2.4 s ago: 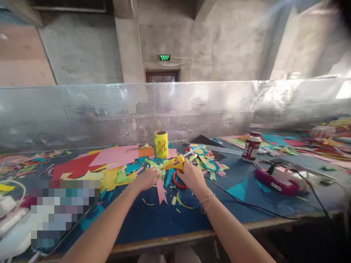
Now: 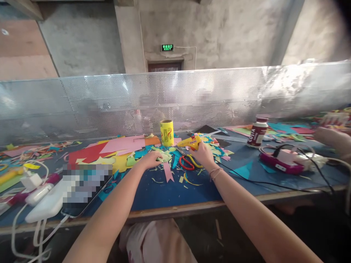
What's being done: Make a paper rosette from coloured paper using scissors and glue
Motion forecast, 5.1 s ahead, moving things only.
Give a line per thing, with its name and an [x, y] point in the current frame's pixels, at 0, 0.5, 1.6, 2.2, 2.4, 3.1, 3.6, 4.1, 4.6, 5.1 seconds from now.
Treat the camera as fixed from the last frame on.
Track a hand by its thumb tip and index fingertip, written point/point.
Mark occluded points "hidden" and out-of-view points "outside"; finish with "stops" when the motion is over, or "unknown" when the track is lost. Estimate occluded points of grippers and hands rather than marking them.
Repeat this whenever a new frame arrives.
yellow hot glue gun: [190, 142] [188, 145] [176, 152] [176, 152] [176, 152] [178, 151] [179, 152] [183, 149] stops
right hand: [190, 148]/[196, 145] [187, 150]/[193, 145] [184, 156]/[184, 153] [184, 155]/[184, 154] [185, 156]/[184, 154] [186, 156]/[185, 151] [186, 157]/[187, 152] [187, 155]/[190, 151] stops

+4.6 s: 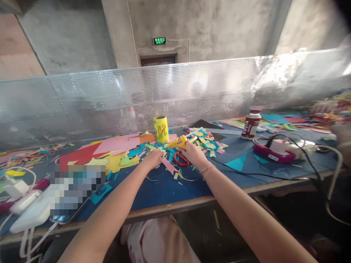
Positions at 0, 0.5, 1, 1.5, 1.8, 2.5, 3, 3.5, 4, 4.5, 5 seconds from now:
yellow hot glue gun: [179, 143] [179, 143] [182, 141] [184, 139] [186, 138] [183, 139] [183, 139] [183, 140] [183, 139] [187, 136] [185, 138]
left hand: [159, 157]/[162, 160] [157, 158]/[161, 161] [159, 158]/[161, 162] [157, 159]/[162, 161] [157, 158]/[162, 161] [159, 157]/[162, 160] [157, 155]/[161, 156] [155, 155]/[149, 153] [156, 157]/[153, 150] [156, 153]/[154, 143] [155, 153]/[155, 148]
right hand: [182, 148]/[185, 143] [182, 149]/[185, 144] [179, 149]/[187, 142] [182, 146]/[189, 141] [183, 145]/[189, 141] [182, 145]/[189, 140] [183, 145]/[189, 140] [182, 147]/[189, 140] [181, 147]/[188, 140] [181, 143]/[190, 138] [183, 146]/[188, 141]

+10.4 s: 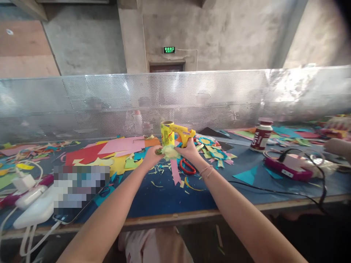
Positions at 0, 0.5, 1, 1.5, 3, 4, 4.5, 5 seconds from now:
yellow hot glue gun: [183, 132] [187, 133] [188, 133] [189, 132] [200, 128] [196, 131] [199, 130] [198, 130]
green paper rosette with pink tail: [171, 153] [172, 153] [172, 152] [171, 149] [177, 141] [174, 141] [178, 140] [177, 141]
left hand: [165, 155]/[167, 151] [167, 154]/[164, 145] [165, 151]/[161, 143] [170, 153]/[168, 150] [165, 149]/[162, 150] [171, 156]/[171, 152] [158, 153]/[159, 153] [144, 147]/[145, 143]
right hand: [174, 146]/[181, 135] [176, 145]/[184, 134] [178, 145]/[185, 134] [178, 144]/[185, 134] [187, 139]/[195, 133] [184, 140]/[190, 137] stops

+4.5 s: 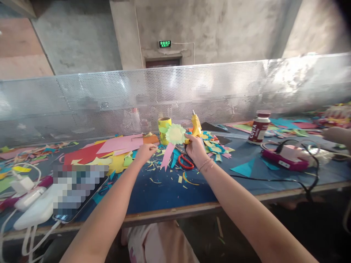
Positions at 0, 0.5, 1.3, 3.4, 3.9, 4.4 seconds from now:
yellow hot glue gun: [196, 125] [194, 125] [189, 125] hidden hidden [184, 138]
green paper rosette with pink tail: [175, 136] [174, 137] [171, 140] [162, 156] stops
small pink paper rectangle: hidden hidden hidden [133, 144] [133, 147] [137, 137]
left hand: [156, 149]/[157, 150] [142, 145]/[143, 140] [165, 147]/[163, 145] [133, 154]/[133, 152] [132, 152]/[133, 151] [135, 138]/[135, 135]

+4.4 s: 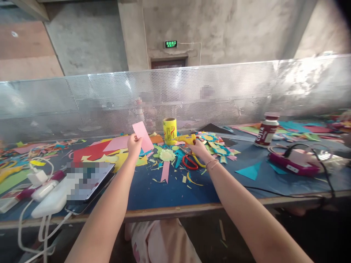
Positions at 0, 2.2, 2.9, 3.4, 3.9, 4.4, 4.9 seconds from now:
yellow hot glue gun: [189, 140] [255, 150] [255, 150] [255, 150] hidden hidden hidden
red-handled scissors: [189, 161] hidden [175, 152] [174, 155] stops
small pink paper rectangle: [143, 137] [144, 138] [147, 134] [148, 131] [150, 130] [152, 133] [153, 133]
left hand: [141, 138]/[140, 134] [147, 144]/[144, 141] [151, 139]/[150, 139] [157, 141]/[152, 135] [159, 140]/[154, 136] stops

